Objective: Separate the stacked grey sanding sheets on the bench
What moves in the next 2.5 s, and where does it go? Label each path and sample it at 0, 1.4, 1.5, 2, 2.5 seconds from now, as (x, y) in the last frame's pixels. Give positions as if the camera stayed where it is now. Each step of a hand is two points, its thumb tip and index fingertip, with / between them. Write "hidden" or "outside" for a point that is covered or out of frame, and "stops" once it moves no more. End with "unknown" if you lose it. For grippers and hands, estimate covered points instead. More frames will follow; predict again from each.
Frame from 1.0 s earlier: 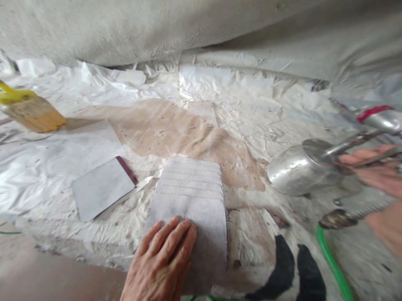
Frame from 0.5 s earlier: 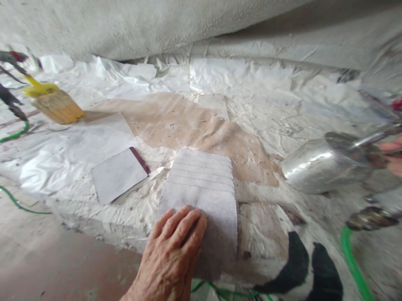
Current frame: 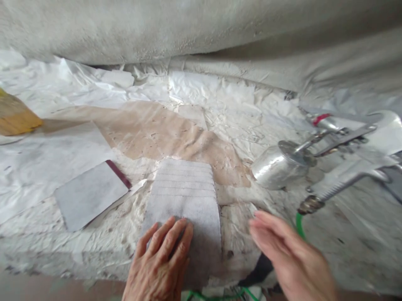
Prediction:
left hand: (176, 253)/(192, 229) (186, 248)/(192, 227) stops
right hand: (261, 228)/(260, 218) (210, 171)/(212, 174) (208, 169)/(211, 175) unknown

